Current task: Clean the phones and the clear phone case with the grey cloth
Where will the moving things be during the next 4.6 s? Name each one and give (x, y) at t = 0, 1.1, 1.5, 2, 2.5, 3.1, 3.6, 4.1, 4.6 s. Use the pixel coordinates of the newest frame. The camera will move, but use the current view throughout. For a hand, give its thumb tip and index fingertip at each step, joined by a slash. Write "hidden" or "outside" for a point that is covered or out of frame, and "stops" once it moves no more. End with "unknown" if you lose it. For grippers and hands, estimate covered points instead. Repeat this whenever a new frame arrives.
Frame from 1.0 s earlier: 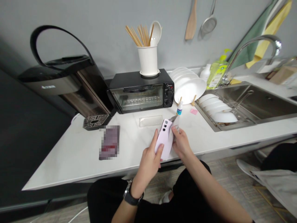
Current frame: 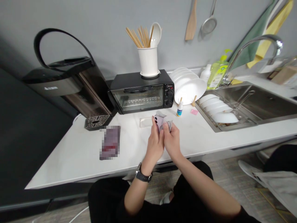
lilac smartphone: (159, 126) (158, 143) (157, 143) (159, 143) (158, 142) (156, 141) (156, 142) (155, 144) (154, 142)
grey cloth: (164, 121) (160, 134) (161, 139) (162, 134) (163, 131) (162, 133) (149, 135) (149, 133) (155, 130)
left hand: (162, 128)/(157, 119) (149, 133)/(158, 128) (149, 132)/(157, 127) (149, 131)/(159, 127) (149, 131)/(159, 128) (148, 131)/(157, 126) unknown
right hand: (165, 122)/(163, 129) (152, 165)/(158, 149) (155, 171)/(159, 149) (154, 164)/(159, 146) (153, 152)/(159, 144) (154, 149)/(156, 146) (145, 163)/(149, 142) (147, 159)/(148, 135) (146, 156)/(148, 134)

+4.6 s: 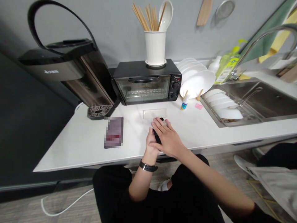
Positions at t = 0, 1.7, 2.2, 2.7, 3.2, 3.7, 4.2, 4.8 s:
lilac smartphone: (157, 134) (156, 124) (159, 122) (160, 139) (159, 126) (160, 135) (159, 128) (161, 139)
grey cloth: (160, 122) (166, 132) (158, 115) (160, 115) (156, 124) (167, 117) (156, 127) (165, 125)
left hand: (152, 125)/(158, 119) (150, 128)/(151, 116) (156, 123)/(158, 113) (154, 123)/(160, 119) (149, 123)/(157, 119) (152, 121)/(160, 117) (152, 121)/(162, 118) (157, 118)/(164, 120)
right hand: (150, 147)/(153, 126) (164, 156)/(154, 136) (162, 150)/(160, 115) (150, 145)/(158, 118) (144, 153)/(152, 124) (148, 147)/(155, 121) (146, 155)/(153, 125) (164, 127)/(158, 115)

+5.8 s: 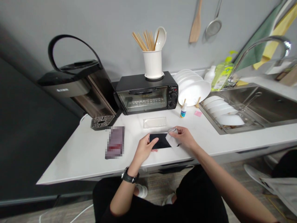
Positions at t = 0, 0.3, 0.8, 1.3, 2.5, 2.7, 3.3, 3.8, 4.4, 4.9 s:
lilac smartphone: (162, 140) (163, 143) (161, 141) (157, 145) (160, 139) (160, 140) (163, 143) (160, 143) stops
grey cloth: (173, 138) (169, 146) (165, 134) (167, 137) (179, 134) (179, 130) (154, 142) (170, 135) (162, 136) (168, 135)
left hand: (159, 137)/(157, 138) (159, 130)/(157, 137) (161, 138)/(161, 132) (159, 142)/(154, 128) (157, 144)/(157, 137) (158, 146)/(155, 135) (160, 150)/(149, 129) (162, 151)/(146, 128) stops
right hand: (169, 132)/(170, 134) (163, 141)/(163, 142) (163, 128)/(162, 132) (163, 135)/(162, 136) (179, 134)/(173, 131) (180, 130)/(175, 126) (158, 153)/(152, 141) (160, 151)/(158, 137) (156, 156)/(154, 139) (168, 148)/(161, 135)

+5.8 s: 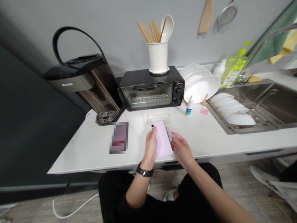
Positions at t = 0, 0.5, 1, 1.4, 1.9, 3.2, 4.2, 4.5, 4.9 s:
lilac smartphone: (162, 139) (162, 140) (156, 136) (157, 136) (156, 136) (161, 138) (161, 140) (164, 145) (165, 148)
grey cloth: (169, 133) (171, 140) (158, 140) (161, 143) (158, 146) (163, 149) (162, 152) (163, 152) (169, 134)
left hand: (157, 126)/(161, 128) (156, 129)/(159, 129) (150, 128)/(158, 127) (148, 128)/(160, 127) (149, 128)/(161, 128) (154, 130)/(166, 130) (155, 131)/(168, 132) (158, 132)/(171, 133) (159, 132)/(171, 134)
right hand: (173, 134)/(165, 132) (163, 134)/(165, 140) (159, 149)/(154, 137) (153, 166)/(152, 141) (155, 170)/(153, 142) (161, 190)/(157, 150) (163, 193)/(156, 154) (165, 183)/(157, 152) (167, 175)/(161, 146)

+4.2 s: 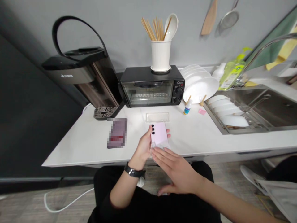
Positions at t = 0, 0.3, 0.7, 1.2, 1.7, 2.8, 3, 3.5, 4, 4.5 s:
lilac smartphone: (159, 136) (162, 141) (163, 144) (162, 144) (157, 139) (167, 125) (169, 131) (165, 133) (160, 133) (158, 134)
grey cloth: (160, 147) (160, 148) (167, 131) (167, 129) (163, 136) (188, 125) stops
clear phone case: (157, 117) (157, 117) (157, 117) (157, 117) (157, 117) (155, 113) (157, 116) (159, 122) (155, 131) (157, 136)
left hand: (154, 127)/(166, 128) (156, 128)/(169, 130) (157, 129)/(169, 131) (156, 128)/(168, 130) (150, 126)/(163, 127) (157, 115)/(156, 108) (155, 122)/(155, 120) (163, 143)/(161, 137) (159, 146)/(156, 136) (157, 150)/(158, 134)
right hand: (159, 185)/(154, 149) (162, 176)/(155, 147) (164, 169)/(159, 141) (163, 165)/(158, 140) (162, 169)/(154, 147) (166, 131)/(161, 130) (170, 134)/(168, 130) (166, 133)/(166, 124) (162, 126)/(161, 118) (162, 125)/(159, 121)

